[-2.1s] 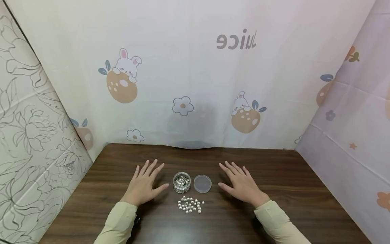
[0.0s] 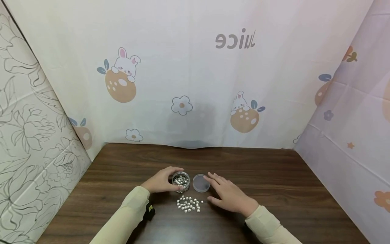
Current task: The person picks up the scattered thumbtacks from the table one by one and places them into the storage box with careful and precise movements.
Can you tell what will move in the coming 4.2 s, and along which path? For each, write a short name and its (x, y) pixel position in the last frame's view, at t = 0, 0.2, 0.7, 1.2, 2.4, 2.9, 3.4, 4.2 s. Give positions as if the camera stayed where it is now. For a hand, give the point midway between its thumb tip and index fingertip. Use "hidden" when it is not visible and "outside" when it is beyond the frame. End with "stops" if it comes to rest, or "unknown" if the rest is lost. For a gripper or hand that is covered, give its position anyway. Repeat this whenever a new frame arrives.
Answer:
silver thumbtack: (202, 201) (202, 201) (202, 201) (202, 201) (201, 199) (199, 194) (195, 185) (188, 179)
right hand: (212, 188) (209, 191) (207, 198) (206, 202) (208, 201) (206, 196) (201, 187) (194, 180)

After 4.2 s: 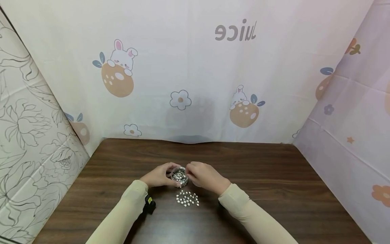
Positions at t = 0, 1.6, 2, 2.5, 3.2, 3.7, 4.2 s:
silver thumbtack: (197, 197) (197, 197) (196, 197) (196, 197) (195, 195) (194, 188) (190, 178)
right hand: (193, 176) (197, 186) (201, 194) (203, 197) (203, 196) (199, 189) (196, 180)

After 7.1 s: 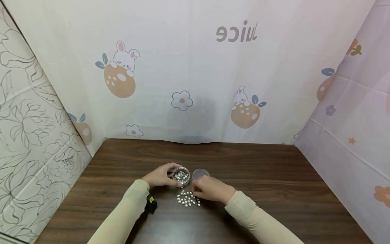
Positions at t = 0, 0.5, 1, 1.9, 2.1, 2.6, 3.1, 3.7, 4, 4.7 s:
silver thumbtack: (194, 194) (194, 194) (194, 194) (194, 194) (192, 192) (188, 179) (184, 175) hidden hidden hidden
right hand: (200, 196) (201, 195) (201, 196) (200, 196) (199, 193) (194, 182) (190, 177) (190, 175) (195, 179) (203, 197)

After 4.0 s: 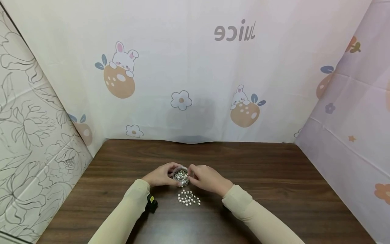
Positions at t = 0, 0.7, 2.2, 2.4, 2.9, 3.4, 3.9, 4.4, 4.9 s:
silver thumbtack: (197, 198) (197, 198) (197, 197) (197, 196) (195, 191) (190, 181) (184, 174) hidden hidden
right hand: (195, 178) (203, 196) (203, 199) (203, 198) (201, 193) (195, 183) (190, 177) (188, 174) (196, 179)

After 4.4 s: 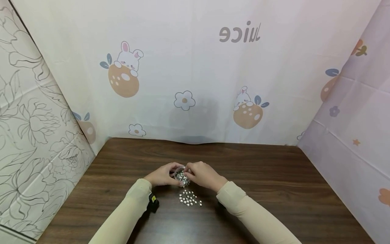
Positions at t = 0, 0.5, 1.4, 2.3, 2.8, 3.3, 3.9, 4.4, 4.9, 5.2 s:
silver thumbtack: (200, 202) (200, 202) (200, 202) (200, 201) (198, 198) (194, 186) (190, 176) (186, 175) hidden hidden
right hand: (190, 175) (198, 180) (205, 202) (206, 202) (204, 200) (199, 188) (195, 178) (191, 176) (192, 178) (197, 183)

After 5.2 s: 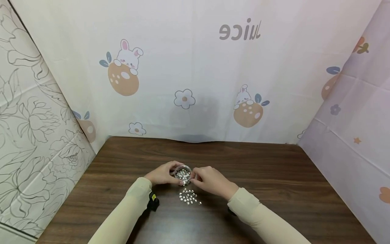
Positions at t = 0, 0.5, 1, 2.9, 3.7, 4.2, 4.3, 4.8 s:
silver thumbtack: (200, 203) (200, 203) (200, 203) hidden (185, 172) (185, 172) hidden hidden
right hand: (197, 182) (203, 193) (205, 206) unknown

